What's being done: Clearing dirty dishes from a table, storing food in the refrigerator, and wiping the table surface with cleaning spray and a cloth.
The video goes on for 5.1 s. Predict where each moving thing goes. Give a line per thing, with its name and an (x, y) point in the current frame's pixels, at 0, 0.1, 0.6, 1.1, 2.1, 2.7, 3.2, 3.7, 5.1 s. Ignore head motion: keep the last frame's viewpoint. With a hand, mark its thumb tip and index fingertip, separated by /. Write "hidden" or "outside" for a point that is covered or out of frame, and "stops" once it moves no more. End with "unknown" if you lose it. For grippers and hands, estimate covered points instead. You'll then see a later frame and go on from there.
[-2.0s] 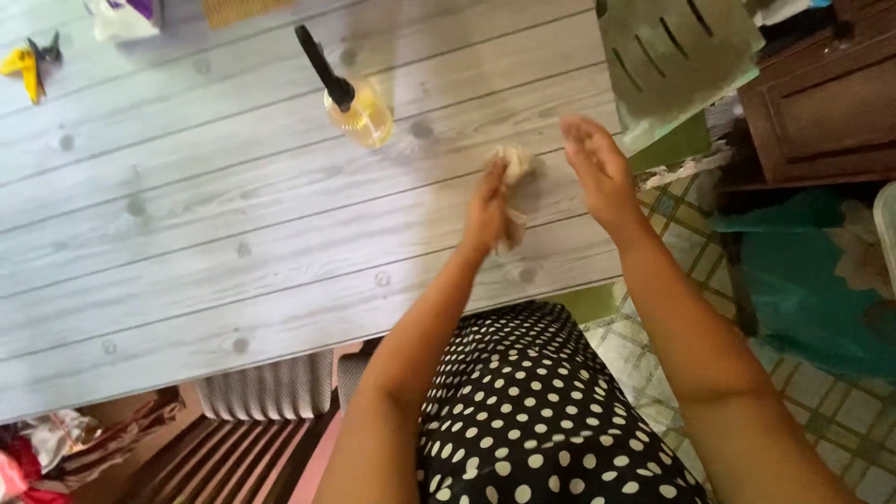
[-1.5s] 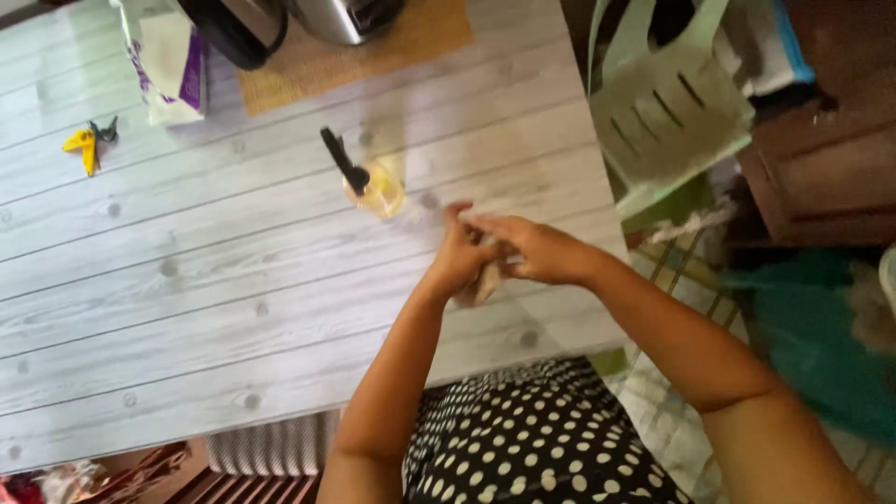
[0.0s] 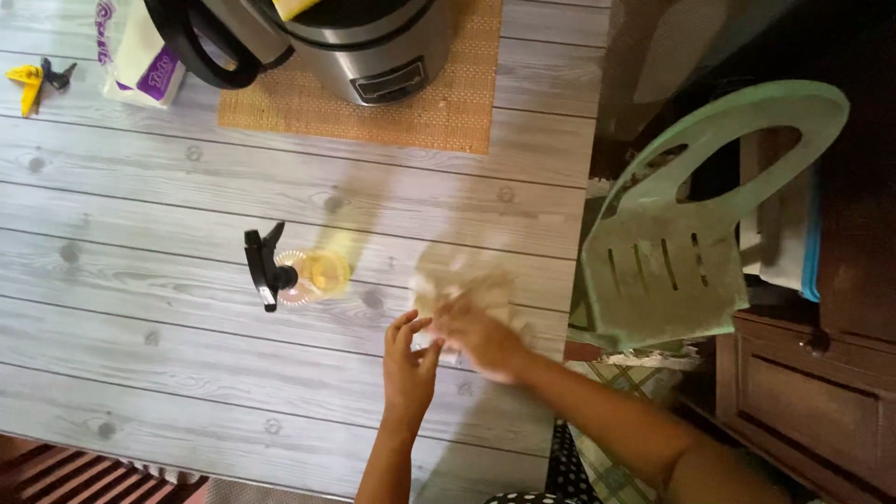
spray bottle with yellow liquid and black trigger: (304, 274) (304, 274) (304, 274) (304, 274) (304, 274) (304, 274) (304, 274) (308, 281) (281, 292)
small off-white wiping cloth: (462, 291) (457, 322) (499, 125) (373, 290) (431, 291) (538, 169) (464, 362) (544, 304) (388, 369)
left hand: (438, 340)/(431, 320) (429, 343)/(425, 325) (380, 400)/(379, 385) (361, 400)/(362, 385) (369, 379)/(371, 369) (387, 405)/(390, 393) (357, 377)/(311, 351) (333, 305)/(265, 269) (272, 411)/(280, 389)
right hand: (448, 327)/(432, 309) (447, 342)/(432, 331) (464, 158)/(478, 126) (388, 302)/(375, 284) (430, 323)/(418, 322) (537, 190)/(533, 161) (460, 370)/(448, 343) (543, 293)/(559, 271) (382, 385)/(381, 361)

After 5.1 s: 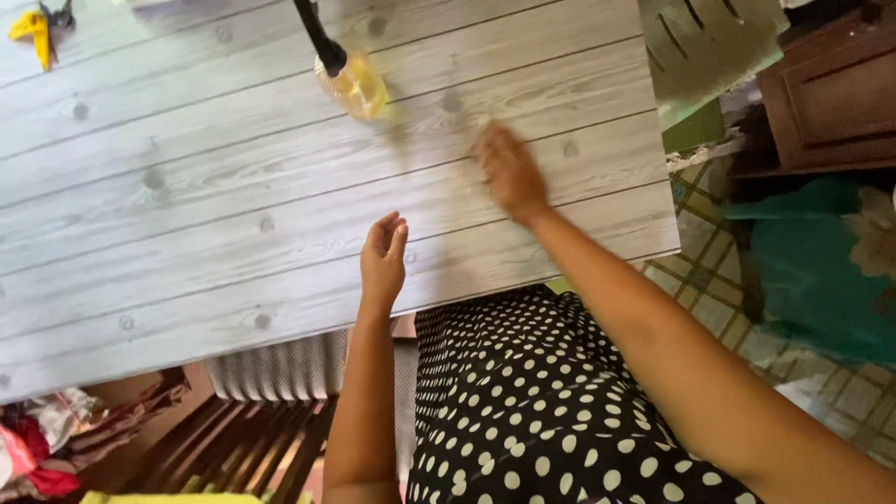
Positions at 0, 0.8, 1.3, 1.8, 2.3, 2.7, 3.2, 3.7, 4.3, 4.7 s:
small off-white wiping cloth: (490, 148) (544, 230) (530, 165) (467, 118) (434, 293) (531, 245) (403, 280) (463, 229) (325, 328) (433, 158)
left hand: (402, 225)/(398, 212) (458, 301)/(470, 302) (437, 289)/(466, 280) (441, 286)/(477, 278) (432, 276)/(463, 267) (438, 277)/(468, 270) (384, 295)/(409, 283) (368, 296)/(398, 285) (347, 298)/(366, 290) (329, 316)/(357, 305)
right hand: (489, 168)/(481, 142) (539, 233)/(551, 195) (543, 177)/(544, 135) (465, 140)/(464, 100) (447, 298)/(422, 304) (532, 247)/(513, 218) (422, 295)/(404, 269) (460, 227)/(439, 202) (357, 324)/(320, 317) (432, 148)/(427, 125)

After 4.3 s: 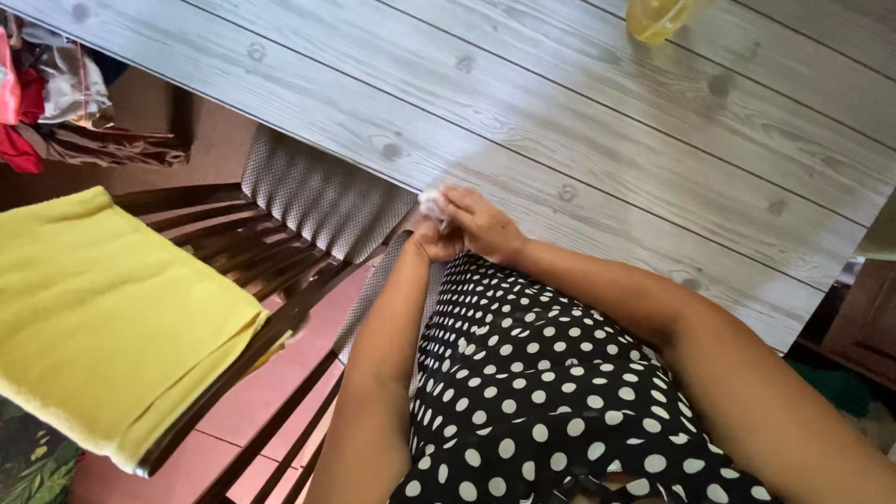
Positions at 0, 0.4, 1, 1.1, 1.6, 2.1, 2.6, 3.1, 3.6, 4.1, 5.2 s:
small off-white wiping cloth: (437, 207) (655, 131) (392, 98) (354, 154) outside outside (353, 119) outside (234, 94) outside (469, 127)
left hand: (452, 195)/(477, 200) (429, 198)/(458, 208) (377, 176)/(408, 184) (370, 171)/(398, 176) (351, 167)/(379, 176) (343, 158)/(375, 172) (340, 164)/(373, 168) (345, 158)/(376, 167) (351, 165)/(381, 171) (405, 197)/(433, 209) (459, 208)/(489, 228)
right hand: (464, 224)/(443, 194) (666, 122)/(678, 99) (408, 133)/(388, 98) (378, 173)/(347, 148) outside outside (373, 119)/(349, 110) outside (246, 102)/(230, 98) (490, 15)/outside (476, 155)/(467, 130)

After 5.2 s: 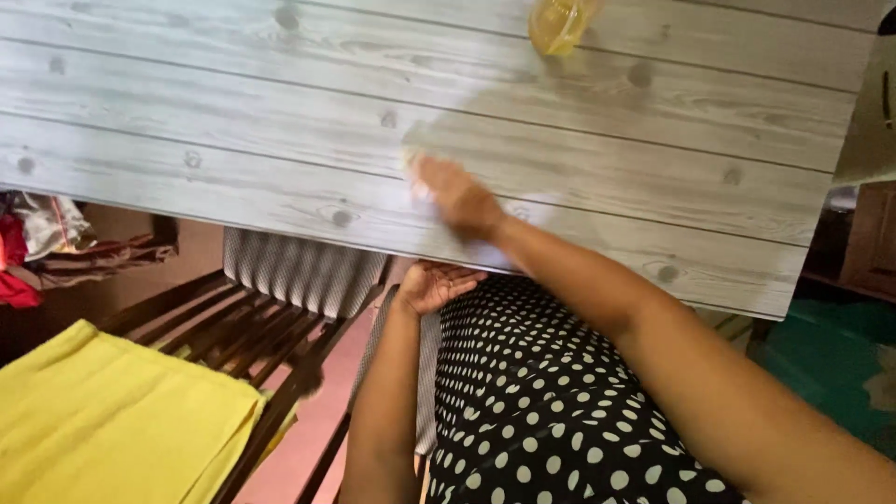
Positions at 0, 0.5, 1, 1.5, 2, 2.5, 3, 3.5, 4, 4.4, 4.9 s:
spray bottle with yellow liquid and black trigger: (563, 20) (563, 20) (563, 20) (563, 20) (563, 20) outside outside (692, 179) (828, 395) outside outside
small off-white wiping cloth: (420, 171) (563, 139) (530, 258) (722, 105) (514, 288) (608, 54) (577, 26) (699, 232) (832, 441) outside outside
left hand: (436, 245)/(470, 255) (489, 247)/(523, 261) (487, 249)/(518, 258) (503, 253)/(538, 272) (489, 266)/(517, 271) (473, 213)/(483, 229) (480, 165)/(469, 183) (572, 177)/(551, 184) (750, 290)/(736, 287) (871, 469)/(861, 463) outside
right hand: (434, 195)/(418, 175) (553, 169)/(553, 140) (543, 272)/(526, 254) (708, 108)/(720, 75) (531, 279)/(511, 269) (557, 11)/outside outside (734, 168)/(735, 174) (892, 428)/(880, 434) outside outside

